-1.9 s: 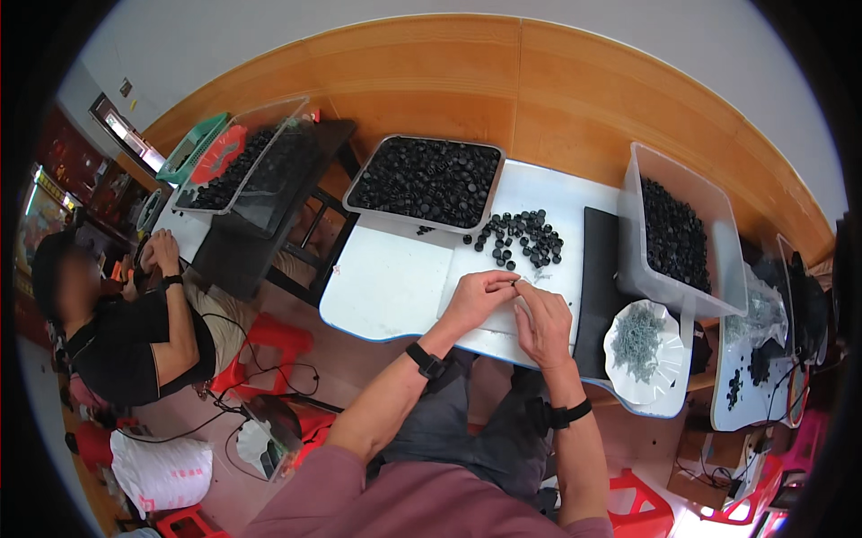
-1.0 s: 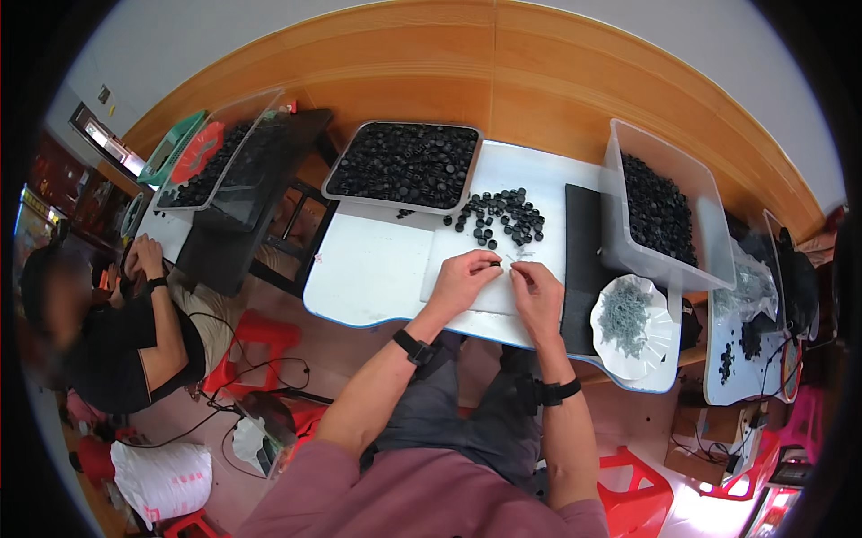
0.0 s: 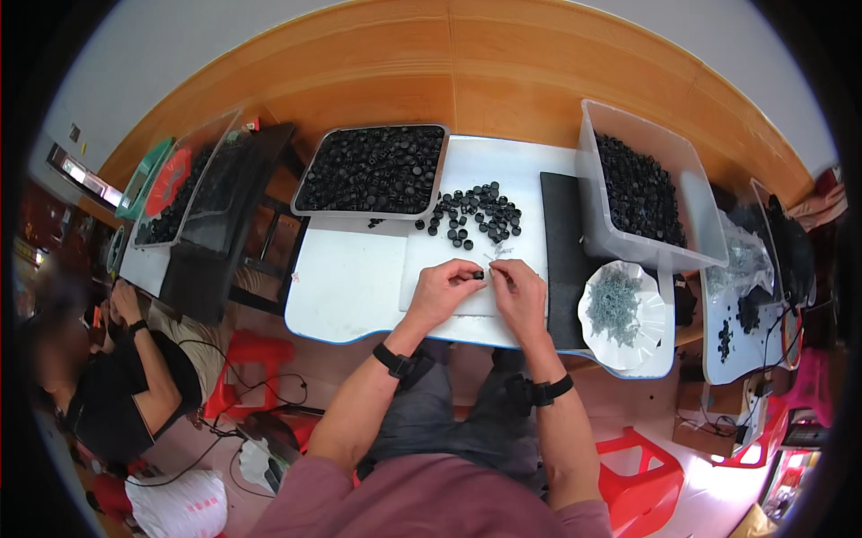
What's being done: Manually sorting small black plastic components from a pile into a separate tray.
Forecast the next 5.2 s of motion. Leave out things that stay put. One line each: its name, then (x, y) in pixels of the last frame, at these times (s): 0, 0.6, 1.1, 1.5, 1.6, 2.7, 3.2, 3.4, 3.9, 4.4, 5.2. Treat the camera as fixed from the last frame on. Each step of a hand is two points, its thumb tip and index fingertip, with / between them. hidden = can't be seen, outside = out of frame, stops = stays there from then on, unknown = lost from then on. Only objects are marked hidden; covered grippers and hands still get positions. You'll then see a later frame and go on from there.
left hand: (481, 285)/(479, 271) (400, 166)/(393, 143) (412, 191)/(399, 157) (448, 292)/(441, 249) (456, 297)/(448, 257) (461, 289)/(451, 260) (458, 278)/(448, 253) (456, 280)/(446, 255) unknown
right hand: (496, 271)/(496, 265) (494, 271)/(494, 266) (493, 272)/(493, 266) (494, 270)/(493, 265) (494, 271)/(494, 265) (513, 265)/(513, 259) (514, 271)/(536, 244) (560, 281)/(587, 256) (593, 293)/(613, 266) (640, 293)/(653, 278) (639, 235)/(636, 192)

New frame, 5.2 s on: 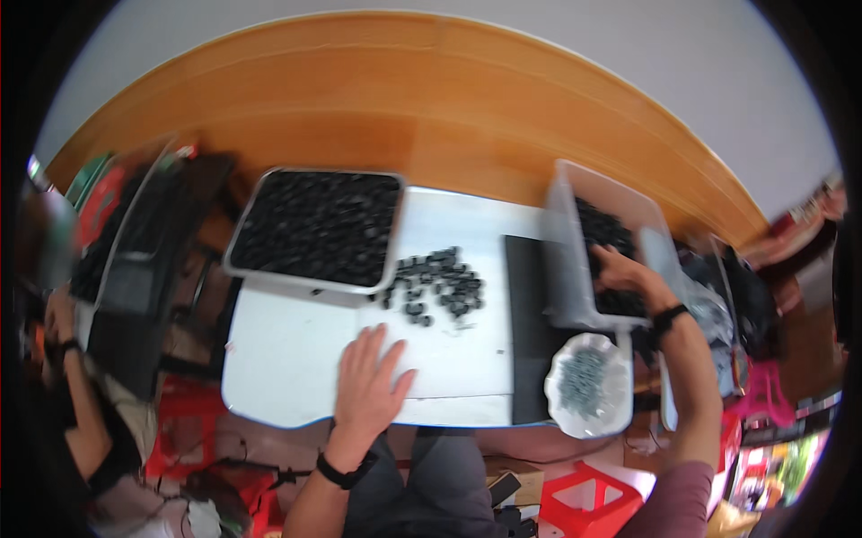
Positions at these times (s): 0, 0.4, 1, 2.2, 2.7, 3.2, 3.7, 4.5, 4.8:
handful of black plastic caps: hidden hidden (589, 266) (619, 210) (456, 255) (422, 287) (438, 288) stops
left hand: (402, 374)/(391, 345) (410, 371)/(399, 344) (407, 368)/(397, 342) (490, 356)/(480, 323) (492, 365)/(495, 337) (486, 363)/(484, 343) (504, 363)/(494, 332) (433, 334)/(433, 318) (419, 327)/(419, 305)
right hand: (590, 291)/(586, 246) (592, 294)/(580, 273) (594, 292)/(584, 282) (601, 221)/(604, 207) (443, 266)/(442, 249) (420, 289)/(417, 275) (459, 282)/(458, 266) (495, 319)/(492, 308) (480, 344)/(480, 336)

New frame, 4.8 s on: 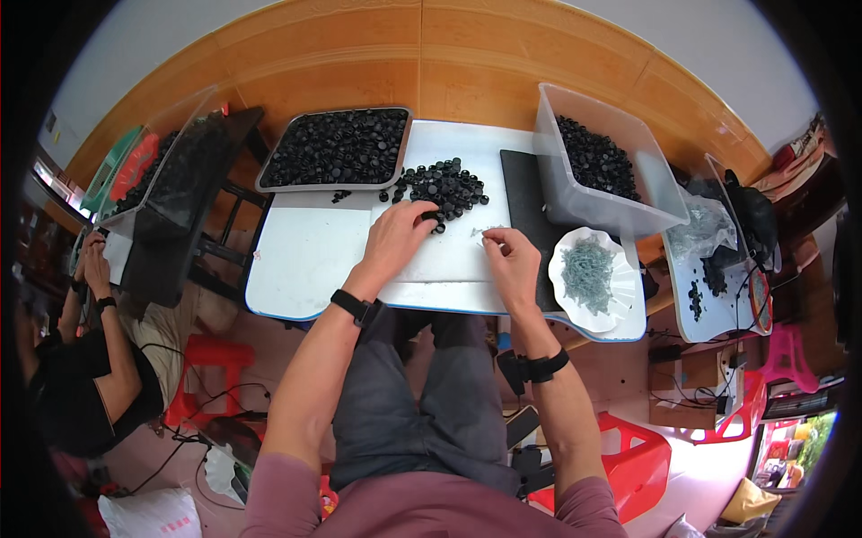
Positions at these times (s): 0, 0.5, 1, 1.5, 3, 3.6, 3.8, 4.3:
small black plastic cap: hidden (420, 230) (425, 235) (428, 240) (434, 247) stops
tiny grey-green plastic pin: hidden hidden (486, 238) (479, 247) (438, 246) stops
left hand: (432, 227)/(432, 207) (428, 237)/(421, 225) (424, 242)/(421, 227) (431, 247)/(428, 233) stops
right hand: (489, 241)/(489, 235) (481, 247)/(481, 241) (489, 243)/(490, 236) (489, 251)/(491, 246) (445, 248)/(446, 242) stops

